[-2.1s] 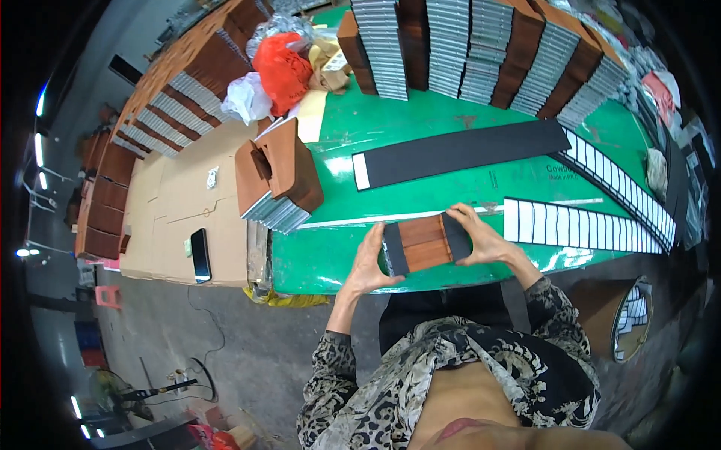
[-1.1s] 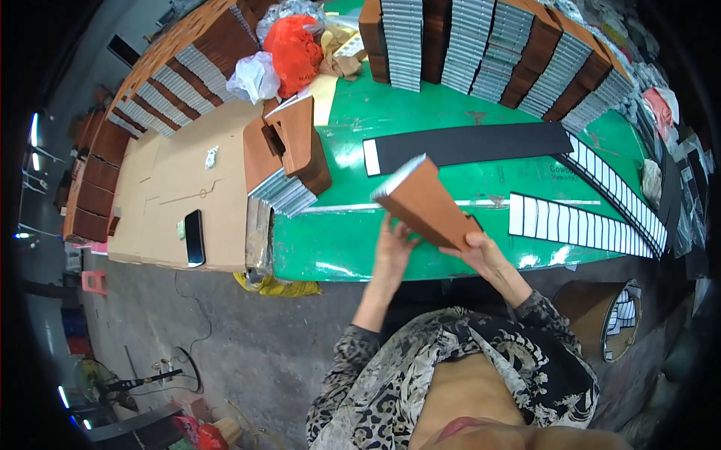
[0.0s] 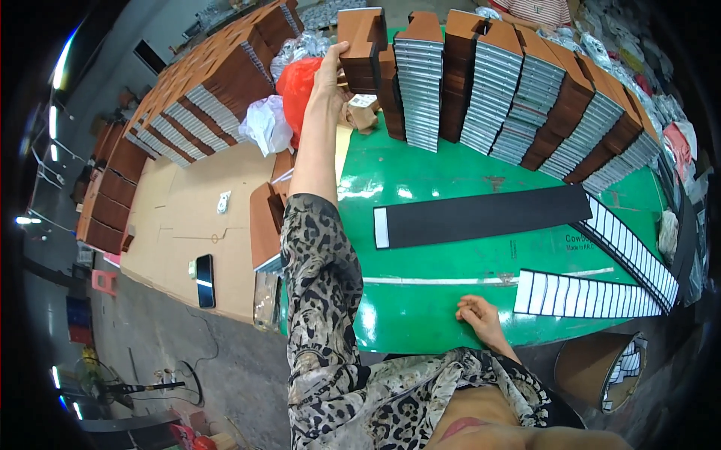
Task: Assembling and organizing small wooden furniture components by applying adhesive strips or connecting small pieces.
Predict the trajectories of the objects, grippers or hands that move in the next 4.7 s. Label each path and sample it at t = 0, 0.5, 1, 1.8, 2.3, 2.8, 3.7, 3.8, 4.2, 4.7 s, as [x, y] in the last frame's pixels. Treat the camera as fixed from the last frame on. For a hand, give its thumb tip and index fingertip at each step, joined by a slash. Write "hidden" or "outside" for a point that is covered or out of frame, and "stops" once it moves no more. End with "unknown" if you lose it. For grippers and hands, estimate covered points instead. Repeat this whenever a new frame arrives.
bundle of brown wooden legs with black pads: [362, 47] [385, 39] [389, 40] hidden hidden [390, 44] stops
single brown wooden leg: hidden hidden hidden [298, 202] [433, 286] [453, 337] [453, 316] [444, 317] [448, 313] [451, 329]
white backing sheet with black stripes: [591, 298] [591, 298] [591, 298] [591, 298] [591, 298] [591, 298] [591, 298] [591, 298] [607, 295] [607, 335]
left hand: [345, 44]/[352, 58] [368, 31]/[368, 48] [364, 31]/[375, 43] [322, 220]/[302, 199] [431, 317]/[428, 297] [432, 337]/[437, 322] [425, 321]/[422, 306] [420, 322]/[417, 308] [421, 320]/[417, 305] [446, 362]/[430, 334]
right hand: [463, 311]/[461, 299] [462, 312]/[460, 303] [463, 314]/[461, 304] [464, 301]/[462, 289] [451, 310]/[439, 295] [463, 328]/[453, 325] [463, 279]/[455, 271] [443, 283]/[435, 272] [551, 304]/[564, 283] [534, 349]/[539, 347]

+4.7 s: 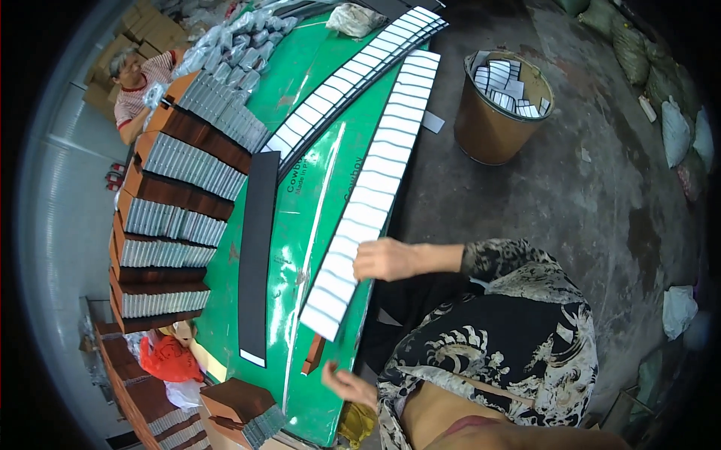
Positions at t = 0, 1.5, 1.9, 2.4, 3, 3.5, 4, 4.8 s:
white backing sheet with black stripes: [377, 186] [352, 64] [365, 65] [359, 68] [426, 38] [448, 40] [516, 86] [512, 96]
stack of white striped backing sheets: [344, 84] [344, 84] [344, 84] [376, 80] [419, 23] [475, 53] [542, 97] [520, 89]
left hand: [336, 370]/[318, 366] [262, 176]/[256, 180] [247, 194]/[238, 206] [347, 83]/[338, 81] [351, 102]/[354, 103] [447, 63]/[458, 90] [507, 97]/[491, 97] [493, 98]/[486, 89]
right hand: [366, 278]/[365, 274] [385, 61]/[386, 69] [394, 72]/[404, 85] [386, 70]/[386, 82] [441, 36]/[444, 39] [497, 68]/[491, 62] [538, 97]/[539, 88] [476, 139]/[482, 130]

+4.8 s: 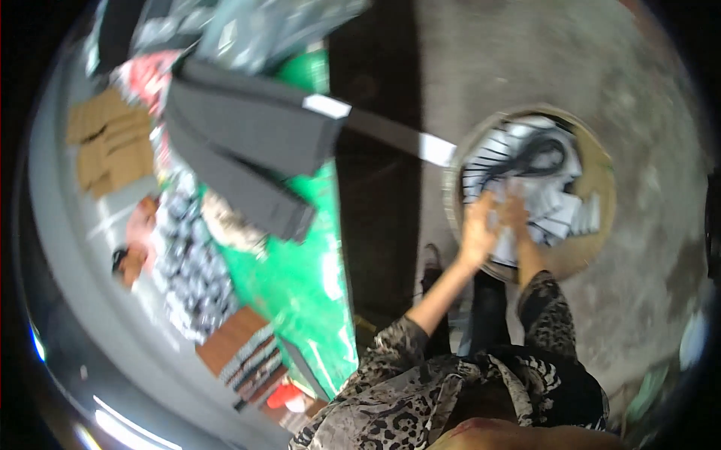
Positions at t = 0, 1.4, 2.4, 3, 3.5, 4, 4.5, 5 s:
white backing sheet with black stripes: [520, 169] [480, 189] stops
stack of white striped backing sheets: [535, 163] [419, 328] hidden hidden hidden hidden hidden hidden
left hand: [475, 220]/[466, 194] [308, 304]/[292, 289] [170, 199]/[169, 192] [172, 179]/[171, 183] [173, 177]/[169, 185] [177, 177]/[171, 185] stops
right hand: [468, 204]/[479, 179] [316, 224]/[321, 183] [253, 227]/[238, 213] [256, 233]/[245, 217] [254, 235]/[244, 220] stops

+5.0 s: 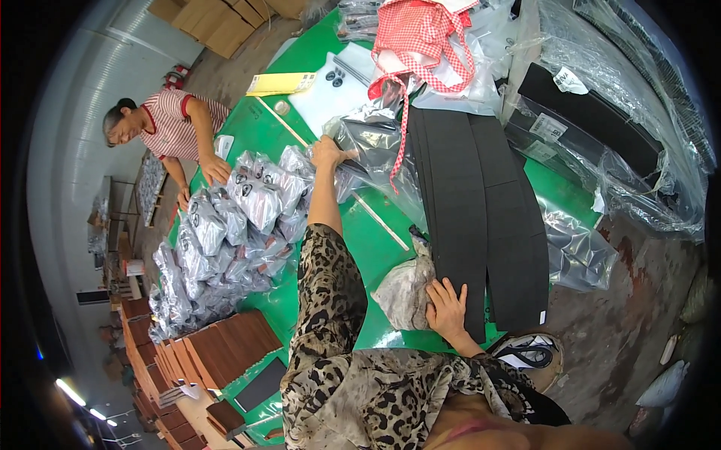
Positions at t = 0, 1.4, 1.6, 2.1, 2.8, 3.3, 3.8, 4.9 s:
long black foam pad sheet: [354, 165] [361, 167] [360, 165] [360, 185] [217, 319] [280, 405] [314, 414] [314, 391]
left hand: [355, 156]/[327, 142] [360, 154]/[333, 146] [348, 151]/[324, 141] [315, 184]/[304, 169] [143, 359]/[123, 357] outside [293, 442]/[286, 441] [272, 420]/[265, 418]
right hand: [430, 306]/[429, 289] [432, 305]/[431, 288] [430, 305]/[429, 288] [433, 297]/[432, 280] [445, 287]/[443, 271] [301, 364]/[298, 355] [345, 401]/[348, 396] [346, 384]/[350, 383]

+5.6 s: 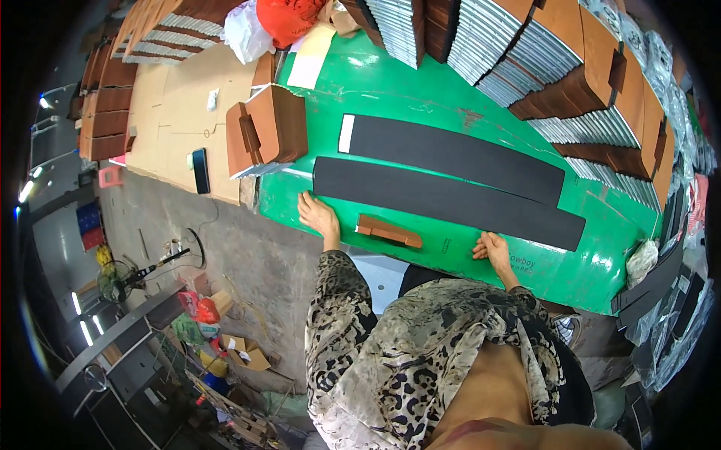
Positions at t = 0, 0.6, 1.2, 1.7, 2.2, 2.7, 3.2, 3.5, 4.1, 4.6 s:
long black foam pad sheet: [451, 200] [451, 200] [451, 200] [451, 200] [451, 200] [451, 200] [455, 197] [450, 201] [428, 217] [430, 218]
left hand: [316, 200]/[305, 192] [316, 200]/[305, 192] [324, 193]/[310, 184] [326, 199]/[316, 188] [327, 205]/[326, 197] [329, 202]/[322, 193] [326, 179]/[312, 164] [326, 179]/[326, 173] [324, 191]/[330, 188] [331, 191]/[335, 187]
right hand: [483, 233]/[478, 243] [482, 239]/[477, 245] [490, 243]/[487, 243] [490, 244]/[493, 238] [499, 251]/[499, 247] [499, 254]/[498, 248] [474, 248]/[478, 234] [398, 185]/[394, 165] [326, 195]/[340, 194] [334, 195]/[345, 193]

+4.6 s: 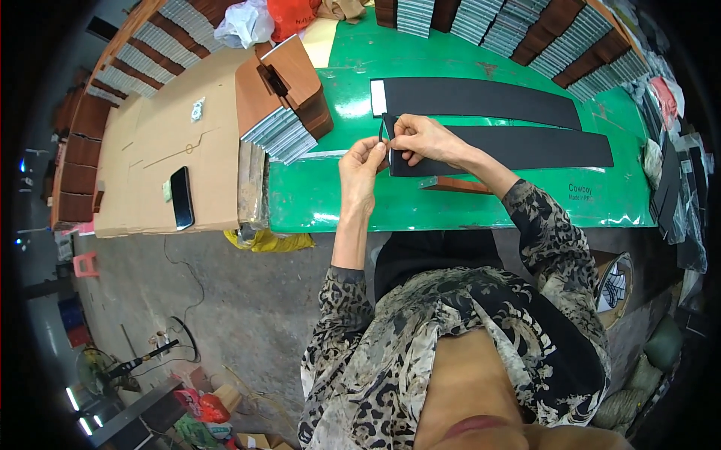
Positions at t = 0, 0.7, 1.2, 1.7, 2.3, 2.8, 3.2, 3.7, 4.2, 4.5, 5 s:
single brown wooden leg: [455, 184] [455, 184] [455, 184] [455, 184] [455, 184] [455, 184] [447, 185] [443, 189] [437, 195] [433, 196] [431, 197]
long black foam pad sheet: [504, 146] [500, 146] [520, 143] stops
small black adhesive pad: [391, 143] [405, 135] [455, 145] [469, 210] [474, 243] [480, 246] [497, 180] [483, 200] [479, 201] [471, 204] [466, 204]
left hand: [381, 144]/[384, 141] [369, 148]/[363, 139] [388, 150]/[378, 128] [449, 216]/[453, 209] [462, 254]/[472, 249] [446, 244]/[455, 229] [404, 185]/[402, 167] [450, 212]/[455, 197] [452, 212]/[457, 203] stops
right hand: [389, 143]/[399, 144] [416, 133]/[409, 134] [460, 152]/[456, 134] [482, 213]/[486, 208] [481, 252]/[473, 242] [490, 247]/[484, 240] [500, 183]/[493, 175] [485, 208]/[486, 195] [482, 209]/[483, 196] [476, 213]/[475, 199] [472, 213]/[472, 200]

